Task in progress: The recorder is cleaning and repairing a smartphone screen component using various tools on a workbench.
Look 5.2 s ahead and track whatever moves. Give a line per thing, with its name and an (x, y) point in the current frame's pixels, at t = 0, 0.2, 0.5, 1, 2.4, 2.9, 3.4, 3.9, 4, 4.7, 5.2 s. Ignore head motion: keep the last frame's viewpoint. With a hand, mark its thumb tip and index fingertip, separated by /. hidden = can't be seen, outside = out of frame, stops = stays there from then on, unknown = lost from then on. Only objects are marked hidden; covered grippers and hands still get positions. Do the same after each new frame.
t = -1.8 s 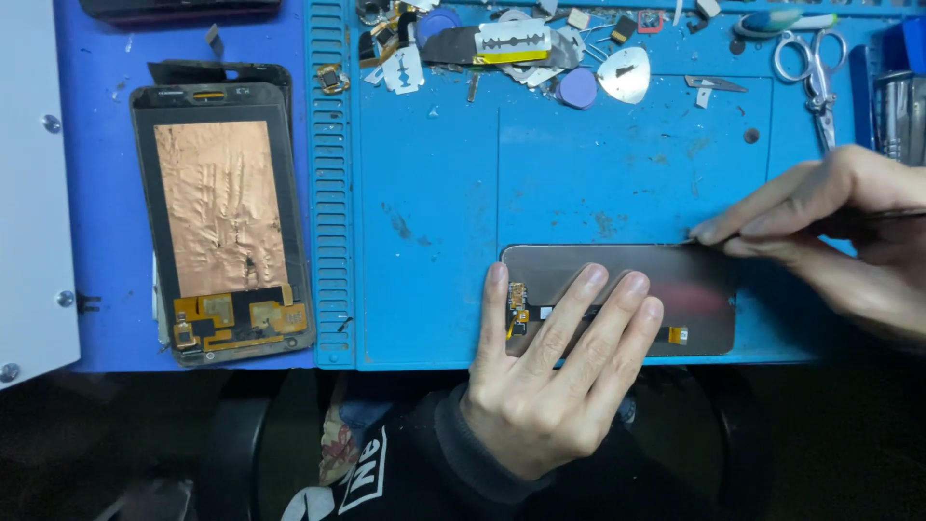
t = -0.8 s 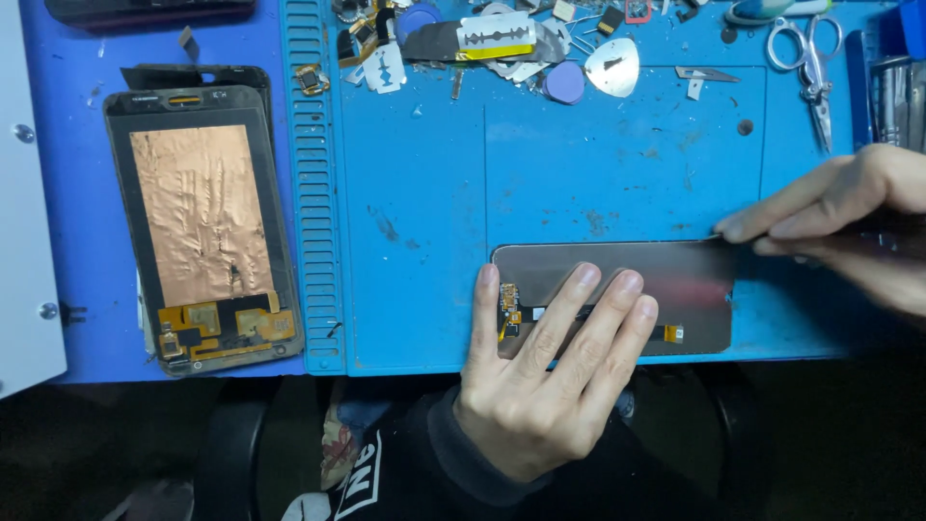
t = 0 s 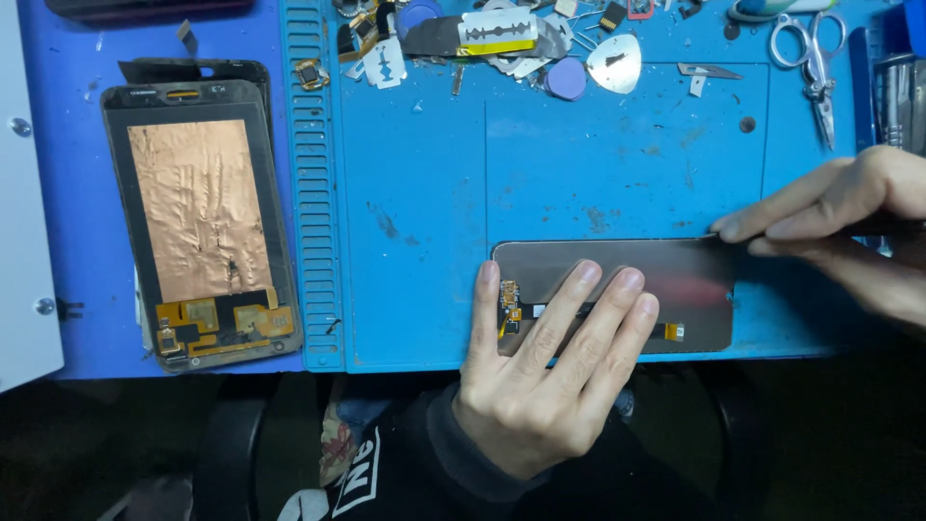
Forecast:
dark phone display panel with flex cable: (612, 297) (616, 296) (611, 300) (588, 305) (577, 303) (611, 308) (660, 308) (645, 301) (648, 301) (614, 294) (610, 300)
black tweezers: (861, 229) (853, 227) (811, 226) (638, 237) (657, 213) (825, 232) outside outside outside (900, 198) (855, 237)
left hand: (627, 324)/(649, 296) (630, 326)/(652, 300) (626, 329)/(643, 304) (619, 332)/(625, 300) (613, 334)/(625, 297) (619, 341)/(643, 311) (641, 359)/(577, 224) (631, 366)/(528, 237) (637, 364)/(549, 243) (678, 319)/(703, 288) (678, 297)/(684, 302)
right hand: (774, 247)/(794, 226) (758, 251)/(771, 225) (703, 251)/(723, 245) (564, 267)/(566, 258) (579, 258)/(585, 247) (721, 254)/(737, 245) (843, 260)/outside (836, 277)/(905, 252) (853, 262)/(909, 239) (775, 219)/(888, 171) (786, 240)/(847, 226)

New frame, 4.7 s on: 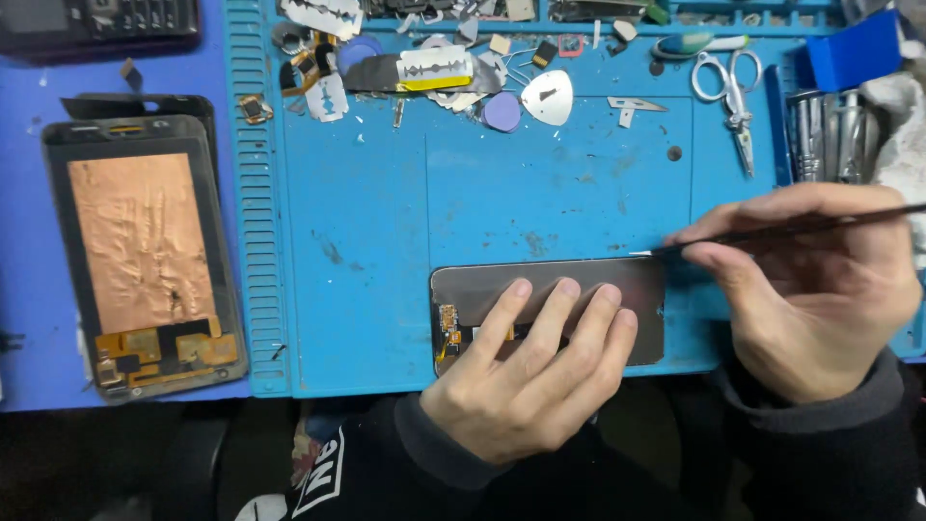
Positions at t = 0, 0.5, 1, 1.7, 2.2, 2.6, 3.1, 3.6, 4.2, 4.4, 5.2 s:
black tweezers: (789, 229) (757, 261) (752, 260) (713, 260) (718, 262) (713, 259) (709, 255) (704, 255) (699, 255) (700, 256) (689, 262)
left hand: (606, 337)/(625, 310) (607, 317)/(611, 322) (605, 313)/(601, 321) (605, 319)/(609, 323) (606, 316)/(605, 321) (600, 314)/(607, 318) (601, 315)/(605, 319) (602, 310)/(600, 316) stops
right hand: (692, 244)/(777, 205) (703, 263)/(751, 252) (695, 262)/(744, 247) (698, 260)/(750, 245) (701, 269)/(746, 251) (692, 264)/(737, 246) (696, 262)/(737, 242) (688, 261)/(730, 243) (683, 261)/(729, 244) (686, 262)/(728, 243) (673, 274)/(721, 254)

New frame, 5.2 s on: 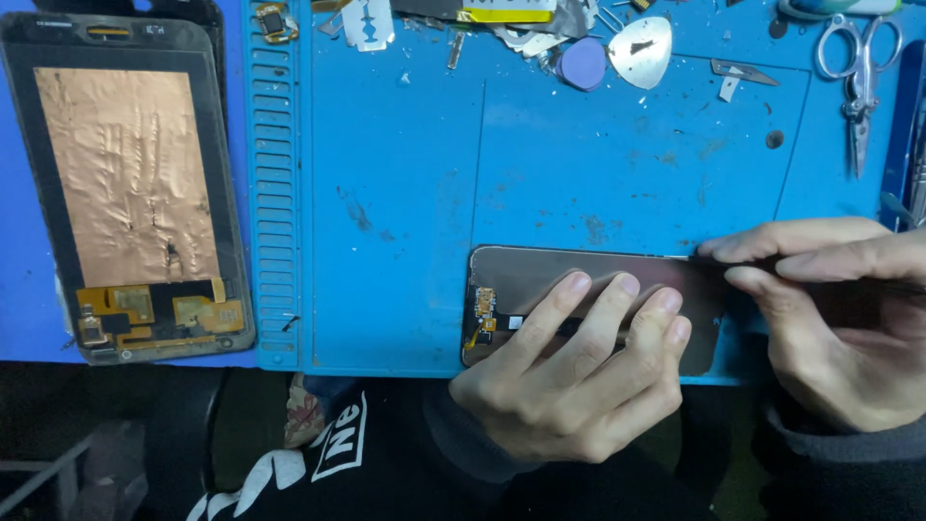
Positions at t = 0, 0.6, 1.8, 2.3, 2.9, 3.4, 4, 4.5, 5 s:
black tweezers: (774, 265) (782, 265) (852, 270) (860, 272) (828, 270) (826, 269) (825, 269) (825, 271) (811, 260)
left hand: (669, 317)/(666, 321) (667, 315)/(672, 317) (669, 320)/(681, 323) (669, 317)/(684, 322) (670, 315)/(687, 325) (671, 324)/(682, 330) (676, 325)/(685, 330) (680, 324)/(675, 322) (669, 328)/(682, 326)
right hand: (748, 275)/(819, 261) (757, 269)/(796, 261) (770, 260)/(775, 265) (805, 277)/(763, 282) (794, 270)/(779, 262) (789, 270)/(777, 260) (798, 275)/(774, 263) (733, 281)/(774, 246) (781, 265)/(750, 270)

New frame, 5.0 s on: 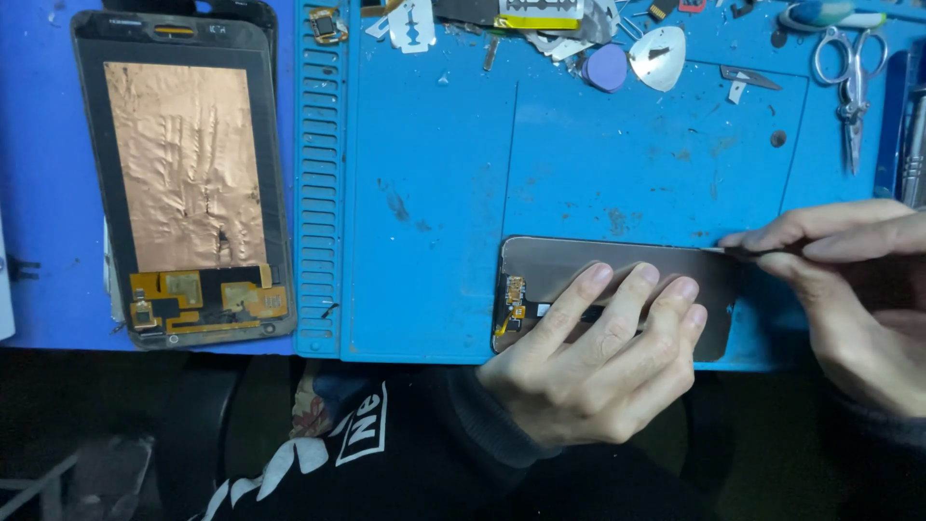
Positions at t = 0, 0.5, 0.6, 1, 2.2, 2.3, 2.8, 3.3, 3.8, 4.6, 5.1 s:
dark phone display panel with flex cable: (615, 298) (614, 298) (615, 297) (613, 296) (619, 295) (618, 295) (615, 297) (612, 296) (595, 291) (573, 279) (567, 296)
black tweezers: (810, 253) (802, 251) (802, 250) (811, 258) (830, 256) (831, 250) (821, 252) (811, 239) (757, 227) (684, 201) (688, 220)
left hand: (678, 312)/(691, 308) (678, 306)/(694, 304) (678, 308)/(688, 307) (683, 308)/(684, 303) (685, 309)/(692, 305) (684, 304)/(694, 300) (685, 308)/(693, 303) (679, 309)/(686, 305) (661, 302)/(670, 292) (630, 313)/(641, 286) (632, 341)/(650, 303)
right hand: (781, 258)/(752, 264) (776, 253)/(771, 263) (774, 254)/(750, 250) (746, 258)/(769, 247) (742, 251)/(738, 250) (744, 247)/(748, 255) (745, 248)/(747, 246) (741, 237)/(738, 239) (653, 252)/(691, 218) (598, 227)/(630, 199) (610, 252)/(641, 213)

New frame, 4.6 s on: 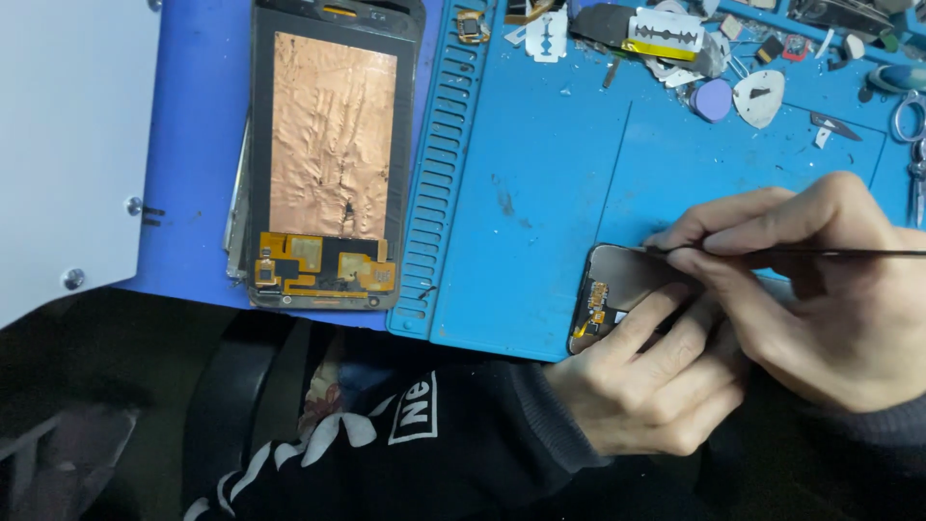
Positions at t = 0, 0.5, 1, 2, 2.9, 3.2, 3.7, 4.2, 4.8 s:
dark phone display panel with flex cable: (668, 310) (661, 324) (742, 311) (695, 314) (669, 305) (671, 303) (668, 302) (687, 305) (831, 341)
black tweezers: (803, 252) (796, 270) (812, 238) (782, 248) (766, 227) (769, 231) (768, 228) (826, 238) (915, 358)
left hand: (726, 348)/(740, 325) (726, 374)/(748, 341) (735, 344)/(765, 319) (698, 342)/(698, 340) (681, 330)/(680, 335) (680, 330)/(682, 333) (680, 328)/(679, 333) (688, 325)/(699, 325) (797, 404)/(841, 283)
right hand: (704, 264)/(751, 243) (707, 290)/(751, 257) (736, 267)/(771, 243) (686, 267)/(740, 248) (677, 246)/(731, 221) (683, 249)/(736, 223) (670, 247)/(734, 225) (710, 257)/(776, 234) (911, 391)/outside

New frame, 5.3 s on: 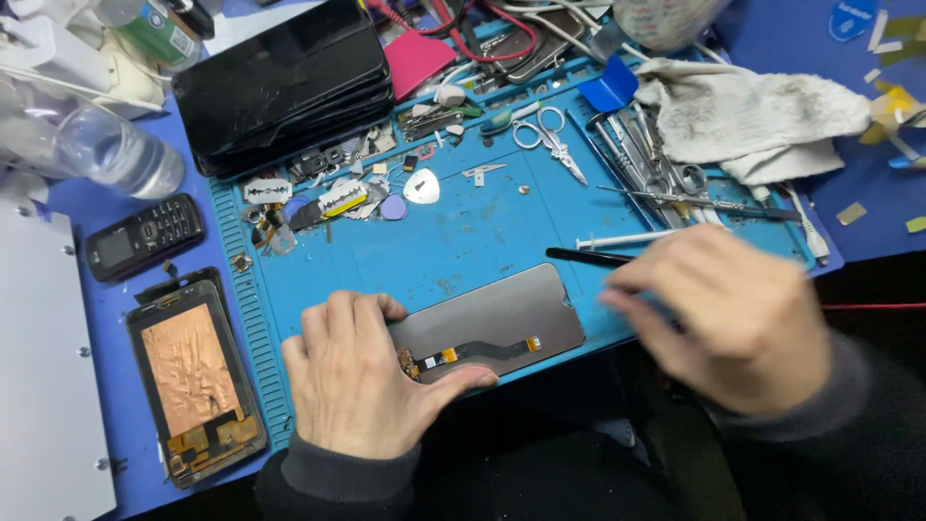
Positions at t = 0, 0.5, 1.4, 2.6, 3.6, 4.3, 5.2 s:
dark phone display panel with flex cable: (485, 330) (458, 351) (355, 343) (331, 364) (339, 366) (337, 370) (330, 378)
blue, green and white toothbrush: (509, 117) (509, 117) (512, 118) (516, 277) (492, 247) (497, 313) (500, 319)
left hand: (502, 378)/(392, 325) (484, 398)/(347, 308) (385, 346)/(371, 326) (325, 316)/(298, 267) (332, 327)/(306, 296) (322, 336)/(303, 313) (332, 356)/(342, 373)
right hand: (618, 301)/(619, 284) (486, 315)/(470, 300) (537, 148)/(503, 122) (496, 307)/(466, 280) (445, 290)/(407, 239) (501, 355)/(425, 327) (469, 363)/(419, 331)

